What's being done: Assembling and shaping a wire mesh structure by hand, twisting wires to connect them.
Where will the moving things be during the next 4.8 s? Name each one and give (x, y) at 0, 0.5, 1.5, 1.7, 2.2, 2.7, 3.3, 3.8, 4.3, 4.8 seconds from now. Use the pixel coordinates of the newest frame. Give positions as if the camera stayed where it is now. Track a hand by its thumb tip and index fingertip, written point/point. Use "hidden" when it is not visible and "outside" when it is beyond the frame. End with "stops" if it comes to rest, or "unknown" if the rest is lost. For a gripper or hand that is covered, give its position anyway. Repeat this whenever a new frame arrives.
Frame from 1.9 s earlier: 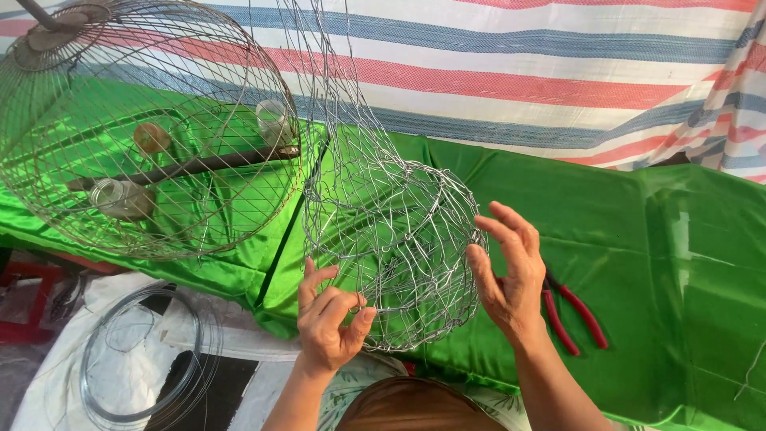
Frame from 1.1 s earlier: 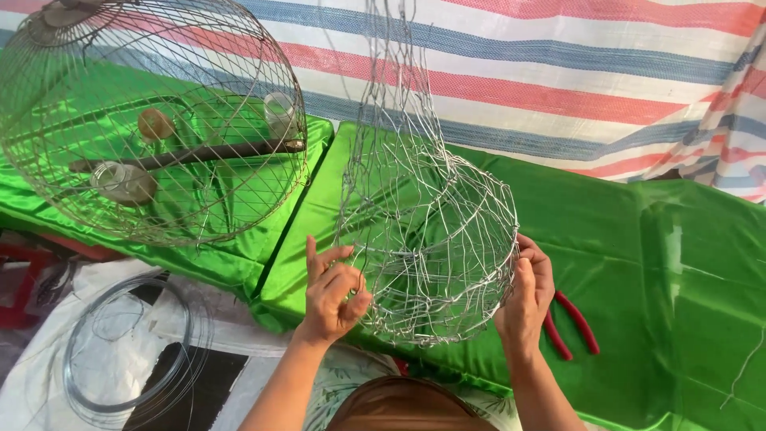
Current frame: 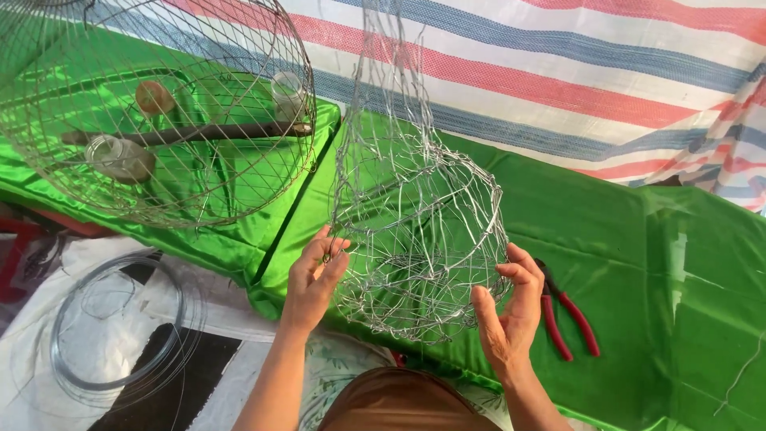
unfinished silver wire mesh cage: (416, 225) (406, 225) (401, 222) (401, 222) (410, 229) (411, 227) (439, 216) (422, 216) (415, 219) (438, 218)
left hand: (345, 258)/(342, 264) (332, 256)/(337, 250) (324, 251)/(335, 250) (329, 253)/(340, 252) (338, 255)/(342, 263) (322, 256)/(322, 237) (398, 298)/(362, 246) (369, 286)/(350, 270) (354, 283)/(338, 271) (333, 257)/(350, 259)
right hand: (479, 289)/(497, 270) (470, 293)/(487, 264) (447, 283)/(447, 279) (449, 285)/(448, 282) (451, 294)/(489, 281) (454, 292)/(471, 274) (452, 291)/(470, 276) (470, 287)/(496, 251) (493, 270)/(489, 251) (505, 298)/(509, 269)

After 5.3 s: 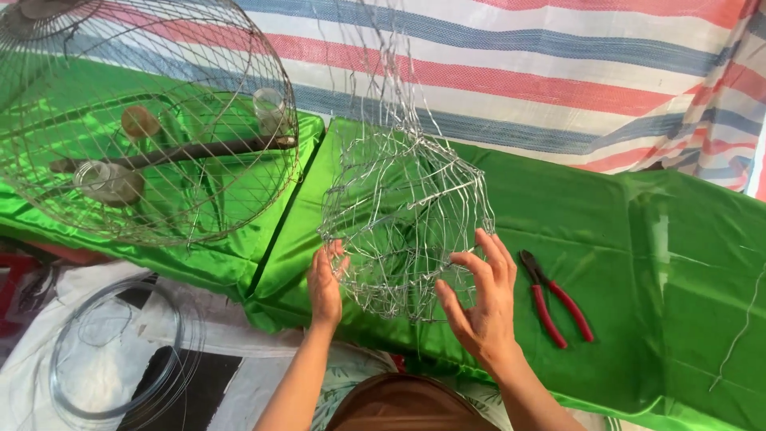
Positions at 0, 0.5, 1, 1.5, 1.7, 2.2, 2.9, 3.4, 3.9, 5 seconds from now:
unfinished silver wire mesh cage: (407, 213) (410, 216) (406, 218) (403, 219) (403, 220) (404, 219) (409, 225) (425, 220) (415, 223) (415, 249)
left hand: (322, 254)/(339, 245) (371, 275)/(337, 239) (364, 273)/(368, 264) (357, 273)/(366, 269) (358, 274)/(366, 270) (358, 274)/(364, 277) (357, 277)/(364, 277) (349, 255)/(355, 240) (330, 274)/(324, 260) (399, 328)/(397, 308)
right hand: (441, 284)/(453, 261) (442, 292)/(459, 264) (434, 293)/(451, 263) (426, 271)/(427, 248) (445, 269)/(455, 236) (446, 269)/(458, 233) (468, 273)/(467, 270) (443, 289)/(448, 268) (424, 296)/(430, 274) (415, 340)/(419, 324)

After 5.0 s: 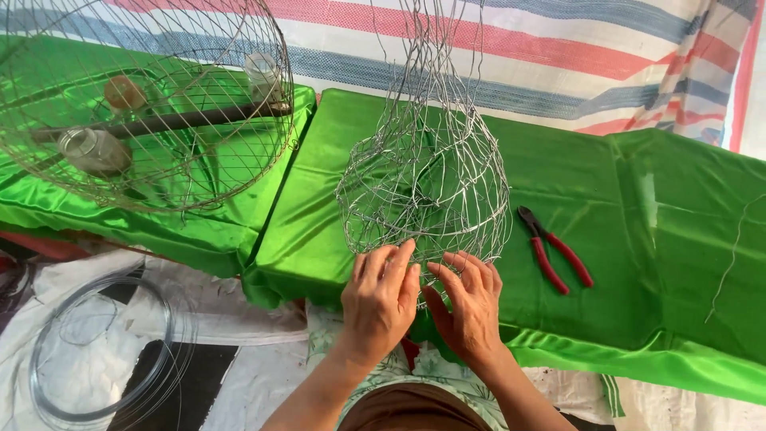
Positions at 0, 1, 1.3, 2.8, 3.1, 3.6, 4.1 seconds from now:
left hand: (415, 263)/(412, 243) (450, 245)/(433, 233) (454, 250)/(427, 241) (456, 243)/(453, 231) (451, 244)/(450, 230) (377, 257)/(334, 220) (346, 229)/(333, 200)
right hand: (427, 285)/(431, 267) (460, 284)/(462, 266) (458, 262)/(477, 241) (485, 246)/(502, 234) (489, 242)/(500, 230) (472, 250)/(475, 239) (460, 252)/(464, 224)

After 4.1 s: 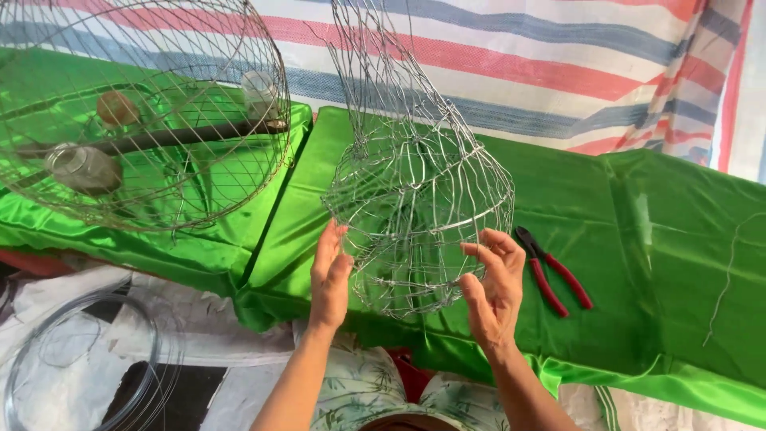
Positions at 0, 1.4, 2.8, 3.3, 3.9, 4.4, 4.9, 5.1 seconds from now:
left hand: (344, 253)/(330, 221) (399, 223)/(402, 215) (414, 241)/(396, 222) (416, 242)/(393, 225) (432, 259)/(388, 232) stops
right hand: (462, 278)/(465, 249) (433, 273)/(431, 257) (452, 261)/(463, 239) (453, 255)/(463, 237) (463, 261)/(464, 243) (473, 254)/(481, 239) (467, 254)/(472, 235) (466, 258)/(467, 238)

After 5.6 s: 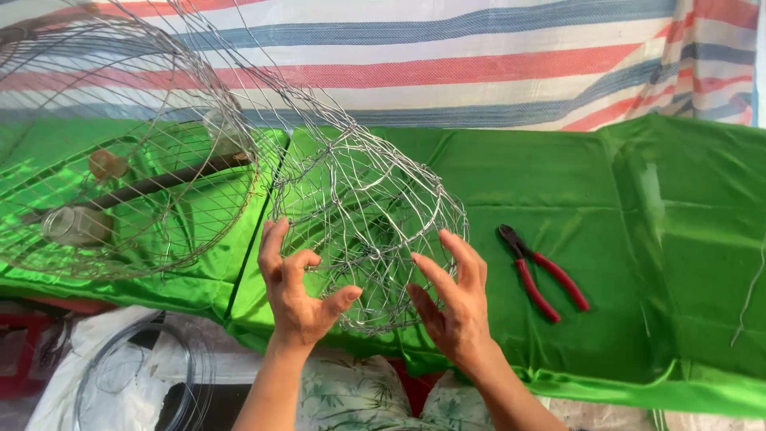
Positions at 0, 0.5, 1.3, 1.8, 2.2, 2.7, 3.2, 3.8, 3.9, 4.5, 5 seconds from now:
unfinished silver wire mesh cage: (367, 221) (378, 208) (346, 210) (334, 220) (350, 224) (344, 224) (341, 224) (344, 226) (348, 231) (344, 234) (378, 217)
left hand: (354, 290)/(317, 263) (360, 274)/(322, 248) (334, 276)/(305, 247) (327, 289)/(299, 257) (335, 297)/(303, 264) (327, 296)/(299, 262) (318, 291)/(293, 258) (316, 299)/(292, 261) (317, 302)/(294, 265) (278, 305)/(253, 247) (272, 258)/(292, 209)
right hand: (410, 284)/(415, 255) (432, 268)/(436, 239) (419, 262)/(426, 231) (404, 267)/(429, 225) (407, 272)/(426, 238) (430, 252)/(439, 223) (420, 251)/(432, 217) (427, 260)/(432, 224) (439, 253)/(454, 217) (434, 281)/(444, 246) (421, 309)/(446, 276)

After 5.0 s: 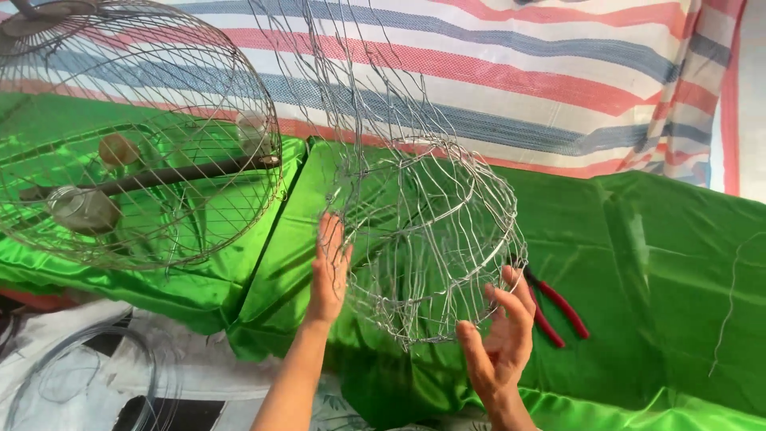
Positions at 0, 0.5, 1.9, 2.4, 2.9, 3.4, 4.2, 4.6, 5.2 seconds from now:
unfinished silver wire mesh cage: (425, 231) (430, 223) (440, 227) (436, 227) (444, 226) (441, 226) (430, 221) (425, 214) (413, 211)
left hand: (315, 261)/(326, 216) (336, 254)/(315, 224) (439, 300)/(426, 270) (436, 300)/(423, 270) (441, 300)/(428, 271) (439, 305)/(427, 276) (346, 284)/(319, 239) (355, 277)/(367, 253) (370, 292)/(379, 272)
right hand: (466, 323)/(495, 292) (463, 308)/(490, 283) (446, 290)/(466, 249) (460, 286)/(483, 260) (471, 288)/(480, 268) (467, 297)/(484, 273) (457, 285)/(472, 262) (447, 265)/(459, 244) (440, 257)/(448, 235)

